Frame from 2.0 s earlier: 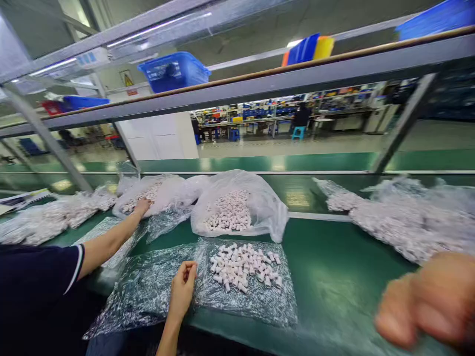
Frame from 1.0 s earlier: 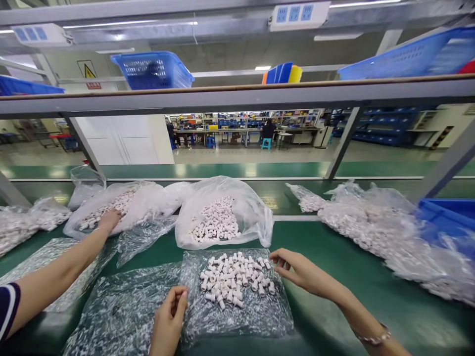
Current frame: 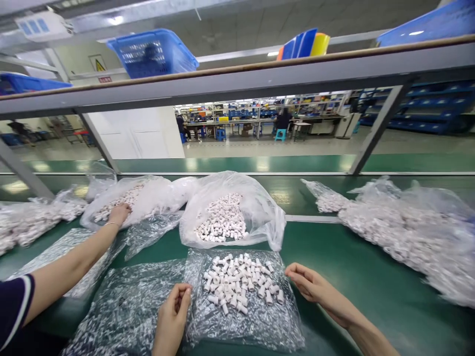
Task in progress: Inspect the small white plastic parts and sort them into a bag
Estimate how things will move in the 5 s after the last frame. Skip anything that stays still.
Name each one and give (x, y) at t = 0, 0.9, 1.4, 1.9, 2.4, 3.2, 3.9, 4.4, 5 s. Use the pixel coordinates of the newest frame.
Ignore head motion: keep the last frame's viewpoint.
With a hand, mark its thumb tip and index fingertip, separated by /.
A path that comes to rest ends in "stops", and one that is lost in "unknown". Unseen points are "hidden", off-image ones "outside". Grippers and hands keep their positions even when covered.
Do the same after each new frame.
handful of small white plastic parts: hidden (281, 267) (295, 268) (284, 271) (286, 269) (301, 285) (299, 277) (279, 266) (287, 278)
right hand: (287, 268)/(287, 279) (278, 268)/(275, 268) (285, 262)/(282, 265) (277, 274)/(275, 269) (281, 268)/(281, 270) (301, 270)/(289, 283) (291, 259)/(285, 275) (270, 266)/(271, 268) (274, 266)/(278, 276)

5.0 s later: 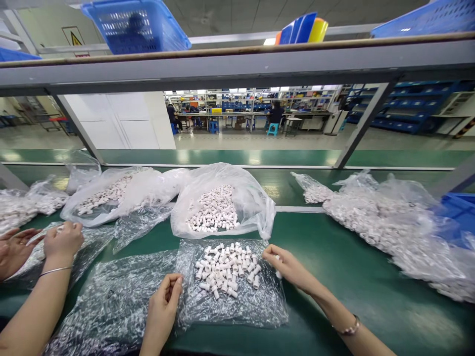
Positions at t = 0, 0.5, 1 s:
clear plastic bag: (121, 297) (122, 300) (119, 307)
handful of small white plastic parts: (276, 263) (261, 270) (272, 259)
left hand: (182, 280)/(183, 281) (181, 277)/(183, 281) (166, 275)/(171, 279)
right hand: (265, 253)/(268, 262) (258, 271)/(257, 268) (263, 253)/(270, 259)

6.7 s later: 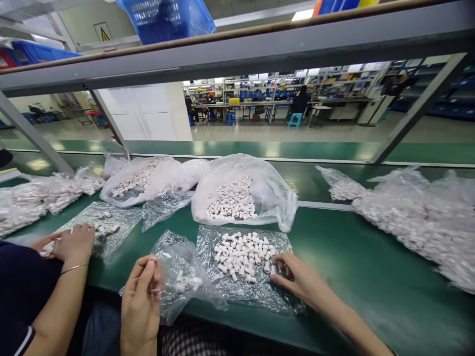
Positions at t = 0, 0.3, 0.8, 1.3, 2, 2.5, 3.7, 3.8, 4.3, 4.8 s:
clear plastic bag: (182, 280) (193, 279) (196, 279) (196, 280) (196, 283) (197, 287) (168, 279) (173, 278) (184, 277) (187, 276)
handful of small white plastic parts: (274, 269) (283, 261) (270, 267) (251, 278) (252, 273) (288, 258) hidden hidden hidden hidden
left hand: (155, 261)/(155, 260) (169, 263)/(167, 263) (174, 265)/(172, 263) (174, 264)/(173, 264) (172, 270)/(172, 269) (181, 271)/(182, 274) (196, 277)/(202, 280) (198, 274)/(202, 277) (209, 265)/(209, 268) (209, 264)/(208, 268)
right hand: (274, 274)/(275, 265) (286, 257)/(280, 262) (266, 269)/(272, 271) (251, 285)/(249, 279) (251, 276)/(251, 273) (281, 242)/(279, 256) (196, 293)/(186, 290) (216, 293)/(207, 290) (282, 234)/(279, 239) (276, 246)/(277, 247)

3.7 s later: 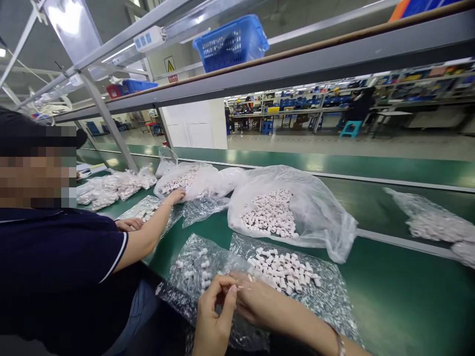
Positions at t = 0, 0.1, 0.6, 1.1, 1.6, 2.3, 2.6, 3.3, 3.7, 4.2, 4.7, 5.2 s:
clear plastic bag: (208, 279) (212, 280) (220, 282) (222, 282) (221, 282) (222, 282) (222, 283) (222, 283) (220, 283) (221, 282) (219, 280) (214, 283)
handful of small white plastic parts: hidden hidden hidden (325, 277) (318, 273) (320, 287) (351, 279) (345, 277) (316, 278) (328, 277) (319, 279) hidden
left hand: (235, 286)/(238, 291) (236, 284)/(238, 288) (245, 277)/(243, 281) (245, 277)/(242, 281) (243, 276)/(241, 282) (243, 276)/(241, 282) (244, 277)/(241, 282) (244, 277)/(241, 281) (242, 276)/(241, 281) (241, 275)/(240, 281) (239, 271)/(239, 275) (240, 282)/(239, 281)
right hand: (230, 303)/(221, 296) (254, 310)/(243, 303) (334, 266)/(329, 272) (324, 279)/(326, 281) (318, 275)/(315, 274) (313, 287)/(311, 281) (347, 259)/(330, 268) (339, 258)/(329, 270) (307, 272)/(303, 270) (312, 268)/(315, 280) (301, 274)/(296, 272) (232, 300)/(229, 296)

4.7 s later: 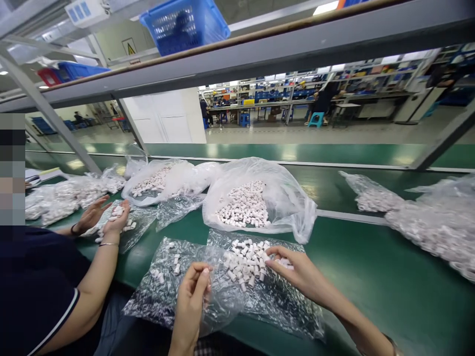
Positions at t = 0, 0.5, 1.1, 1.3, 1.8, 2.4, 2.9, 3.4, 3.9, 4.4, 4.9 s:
clear plastic bag: (189, 282) (181, 287) (185, 287) (185, 285) (186, 283) (187, 284) (186, 285) (187, 285) (187, 287) (180, 288) (184, 288)
handful of small white plastic parts: hidden hidden hidden (282, 253) (282, 258) (277, 273) (269, 270) (289, 252) (271, 249) hidden hidden
left hand: (209, 269)/(212, 272) (208, 281)/(209, 279) (215, 278)/(214, 279) (213, 275)/(213, 277) (214, 275)/(213, 276) (214, 274)/(213, 276) (214, 274)/(214, 277) (214, 276)/(213, 278) (214, 277)/(213, 278) (211, 281)/(213, 284) (202, 279)/(204, 280)
right hand: (268, 260)/(265, 258) (203, 299)/(201, 296) (270, 259)/(275, 267) (273, 251)/(274, 257) (276, 248)/(272, 253) (266, 272)/(270, 277) (263, 270)/(260, 262) (287, 237)/(274, 241) (271, 252)/(269, 245) (214, 291)/(213, 294) (262, 245)/(257, 242)

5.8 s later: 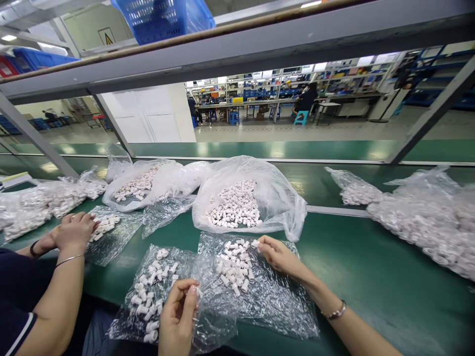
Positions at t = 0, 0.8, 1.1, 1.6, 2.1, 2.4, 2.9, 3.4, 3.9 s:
handful of small white plastic parts: (257, 244) (271, 257) (256, 268) (273, 264) (260, 255) (224, 290) (192, 292) stops
left hand: (188, 279)/(189, 271) (194, 284)/(193, 280) (196, 285)/(197, 287) (196, 285)/(197, 288) (195, 285)/(197, 287) (197, 287)/(198, 288) (183, 289)/(184, 289) (180, 287)/(180, 286) (185, 285)/(184, 285)
right hand: (257, 243)/(258, 250) (262, 238)/(259, 252) (249, 269)/(256, 273) (259, 248)/(258, 257) (253, 254)/(255, 256) (219, 300)/(220, 295) (233, 262)/(232, 270) (245, 281)/(252, 284) (247, 267)/(247, 266)

